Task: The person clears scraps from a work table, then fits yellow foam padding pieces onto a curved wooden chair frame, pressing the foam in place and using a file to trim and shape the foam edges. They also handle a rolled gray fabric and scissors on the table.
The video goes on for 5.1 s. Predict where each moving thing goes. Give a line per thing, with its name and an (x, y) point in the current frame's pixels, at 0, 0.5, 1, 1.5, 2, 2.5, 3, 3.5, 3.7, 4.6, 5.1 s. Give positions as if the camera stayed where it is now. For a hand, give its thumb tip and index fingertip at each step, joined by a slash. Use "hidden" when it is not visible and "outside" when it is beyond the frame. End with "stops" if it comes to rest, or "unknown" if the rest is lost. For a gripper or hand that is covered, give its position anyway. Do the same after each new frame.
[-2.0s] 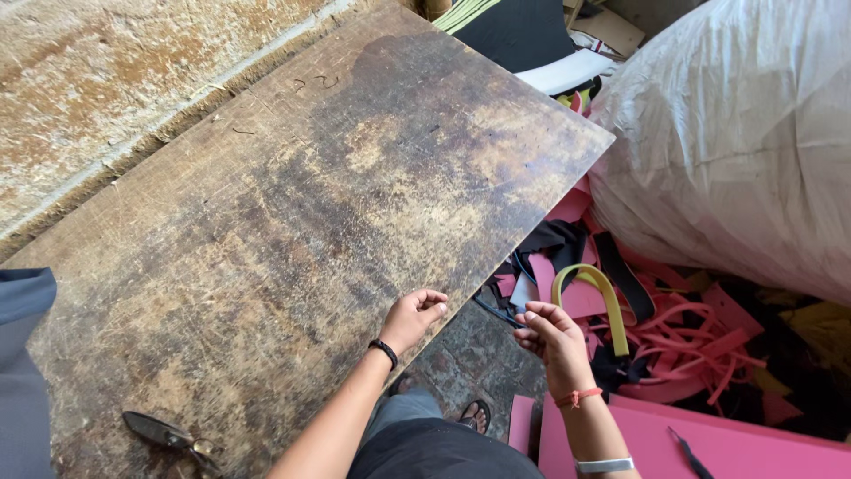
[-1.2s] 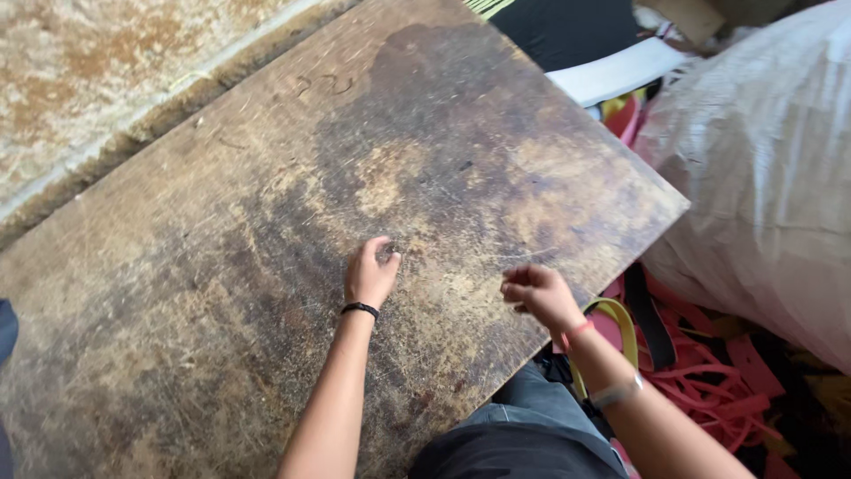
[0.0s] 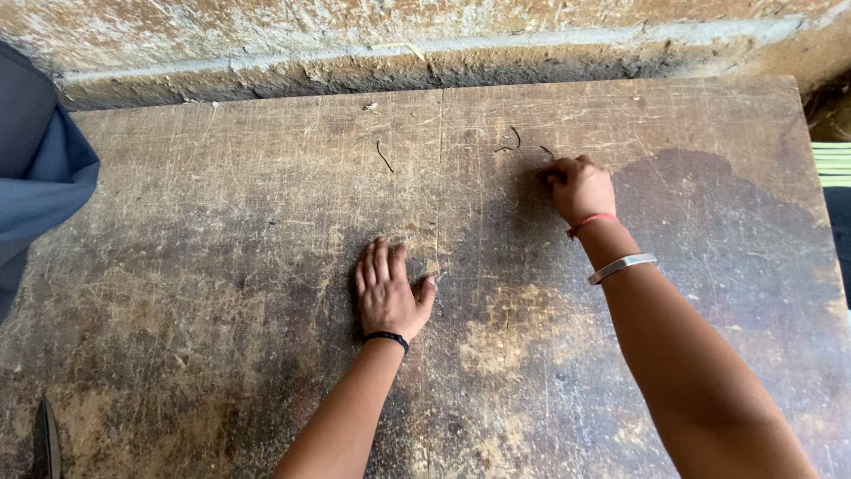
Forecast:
thin black fabric scrap: (384, 157) (384, 157) (384, 157) (384, 157) (375, 135) (382, 144) (377, 138) (441, 251) hidden hidden hidden
left hand: (427, 277)/(394, 244) (436, 277)/(403, 243) (441, 271)/(407, 237) (447, 267)/(412, 232) (453, 262)/(420, 229) (451, 261)/(415, 230) (448, 264)/(413, 231) (444, 261)/(409, 230) (446, 261)/(410, 229) outside outside
right hand: (552, 171)/(548, 157) (522, 127)/(527, 123) (515, 138)/(520, 132) (453, 134)/(456, 137) (403, 145)/(421, 143) (420, 140)/(426, 147) (404, 141)/(416, 137) (474, 233)/(468, 234) (533, 308)/(522, 316) outside outside

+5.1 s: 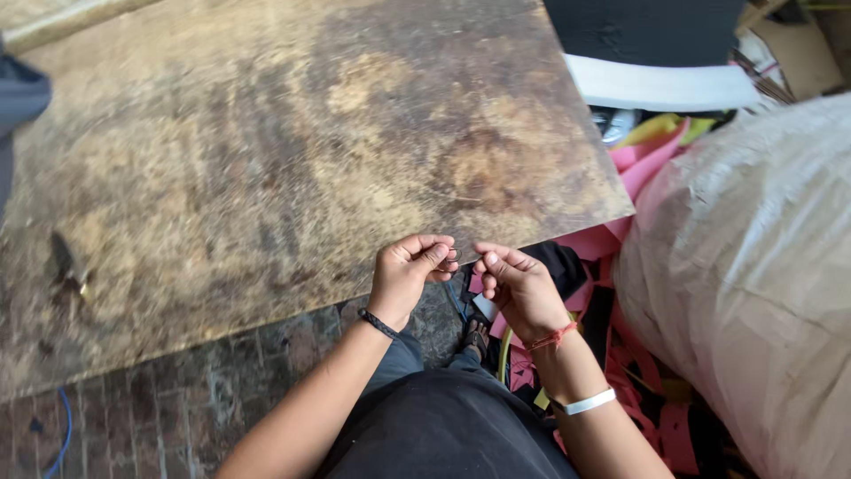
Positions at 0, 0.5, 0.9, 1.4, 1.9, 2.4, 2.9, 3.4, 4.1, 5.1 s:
left hand: (441, 248)/(449, 243) (302, 303)/(311, 292) (187, 374)/(187, 368) (128, 411)/(128, 410) (96, 412)/(86, 402) (56, 435)/(60, 434) outside outside outside outside
right hand: (492, 256)/(477, 248) (352, 279)/(336, 277) (198, 338)/(190, 336) (128, 350)/(131, 359) (72, 382)/(62, 377) (57, 412)/(67, 409) outside outside outside outside

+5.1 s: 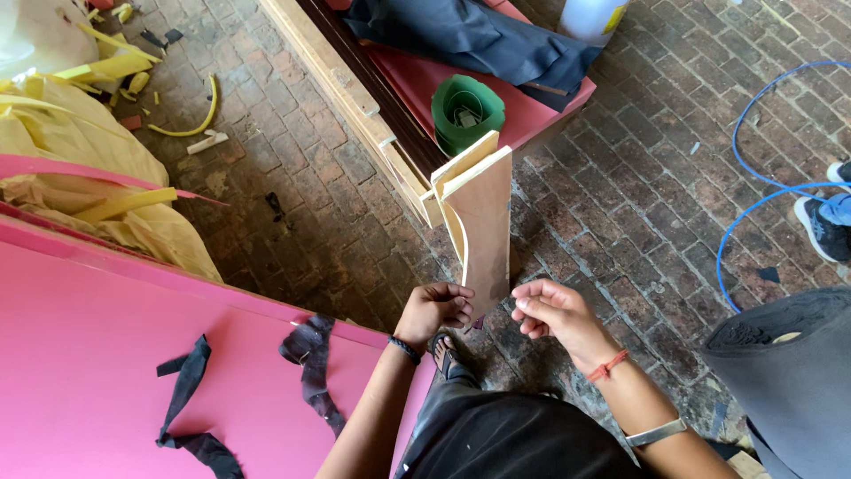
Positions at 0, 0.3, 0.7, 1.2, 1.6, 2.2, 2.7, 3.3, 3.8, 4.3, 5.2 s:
left hand: (461, 301)/(468, 295) (482, 294)/(482, 294) (531, 312)/(533, 308) (681, 311)/(671, 317) outside/(845, 375) outside outside outside outside outside unknown
right hand: (524, 302)/(517, 300) (555, 287)/(546, 283) (719, 312)/(708, 302) outside outside outside outside outside outside outside outside

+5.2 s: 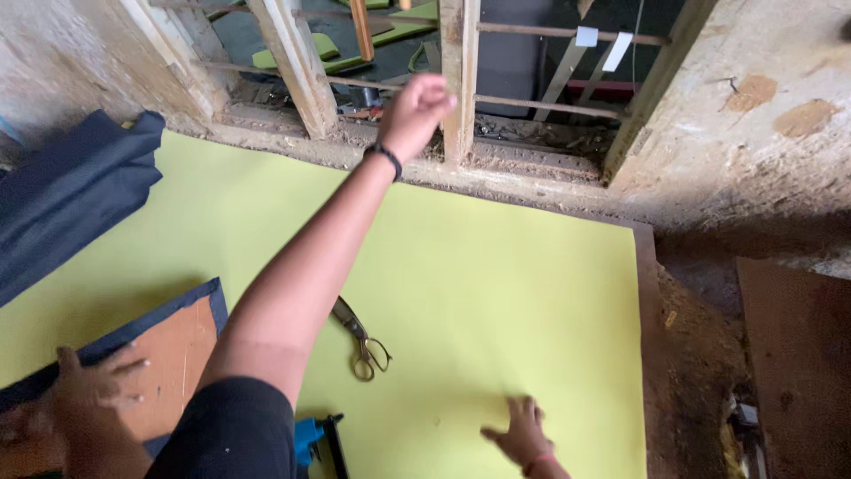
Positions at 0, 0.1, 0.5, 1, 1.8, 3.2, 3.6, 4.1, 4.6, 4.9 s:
left hand: (462, 89)/(451, 74) outside unknown
right hand: (480, 432)/(508, 393) (484, 438)/(511, 400) (491, 409)/(519, 376) (489, 420)/(518, 384) unknown

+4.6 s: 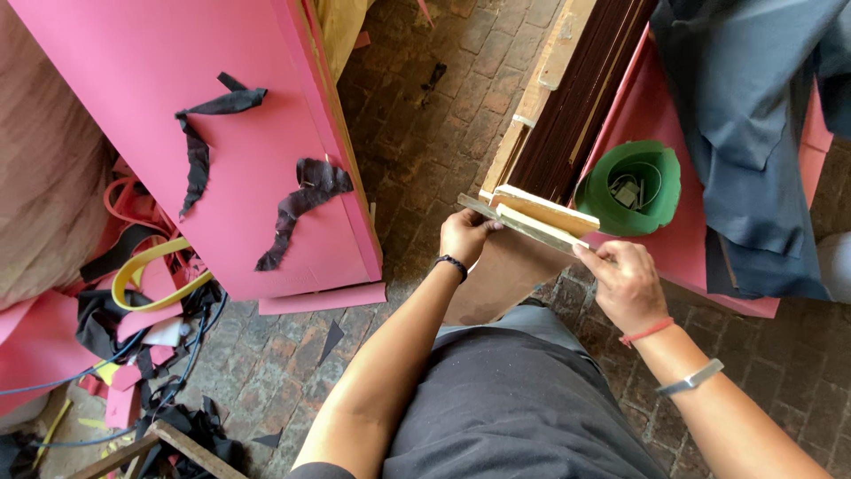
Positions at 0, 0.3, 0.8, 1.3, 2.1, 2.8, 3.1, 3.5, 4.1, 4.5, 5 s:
long flat metal file blade: (523, 226) (526, 226) (554, 237) (584, 209) (530, 177) (513, 180) (456, 164) (294, 202) (17, 404) outside outside
small yellow foam strip: (539, 225) (539, 225) (539, 225) (553, 180) (471, 209) (447, 195) (378, 295) (270, 382) outside outside outside
left hand: (500, 224)/(493, 216) (497, 224)/(490, 218) (489, 222)/(483, 215) (479, 213)/(465, 201) (479, 206)/(443, 202) (465, 207)/(467, 210) (387, 307)/(387, 294) (246, 399)/(250, 378) outside outside outside
right hand: (598, 261)/(569, 245) (610, 266)/(578, 248) (646, 276)/(615, 260) (642, 260)/(632, 241) (584, 230)/(571, 214) (576, 230)/(558, 227) (513, 224)/(510, 223) (355, 249)/(353, 255) (108, 407)/(114, 409) outside outside

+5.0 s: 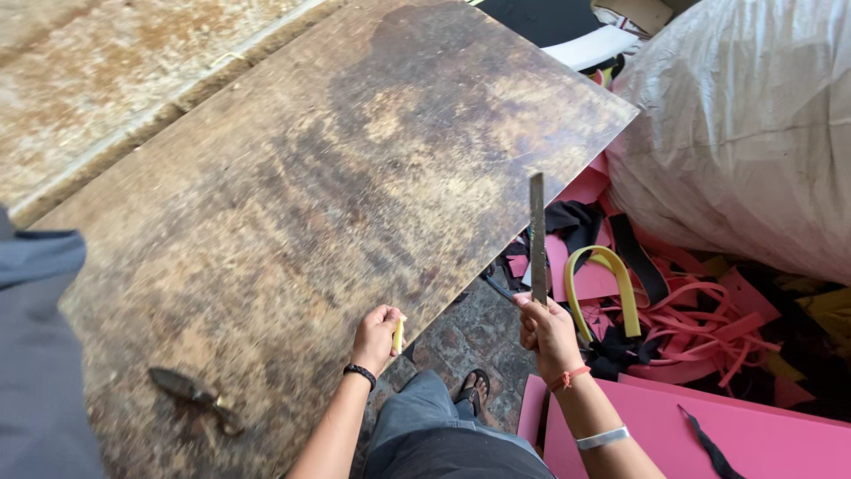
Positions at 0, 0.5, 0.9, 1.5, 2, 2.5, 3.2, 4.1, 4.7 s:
metal tailor's scissors: (197, 397) (197, 397) (197, 397) (197, 397) (197, 397) (197, 397) (197, 397) (204, 364) (281, 368)
long flat metal file blade: (537, 239) (577, 156) (566, 95) (433, 98) (336, 203) (245, 258) (183, 271) (231, 260) (231, 260)
small yellow foam strip: (398, 337) (453, 229) (474, 207) (435, 245) (386, 329) (272, 430) outside hidden hidden
left hand: (394, 309)/(403, 320) (454, 205)/(457, 223) (475, 190)/(472, 196) (413, 238)/(416, 234) (371, 333)/(380, 347) (265, 458)/(259, 443) (220, 444)/(242, 455) (152, 415)/(157, 405) (222, 361)/(226, 356)
right hand: (522, 302)/(519, 305) (560, 215)/(559, 222) (562, 146)/(559, 148) (460, 134)/(457, 144) (387, 224)/(388, 227) (307, 285)/(310, 286) (240, 291)/(240, 291) (253, 383)/(239, 365) (299, 398)/(322, 396)

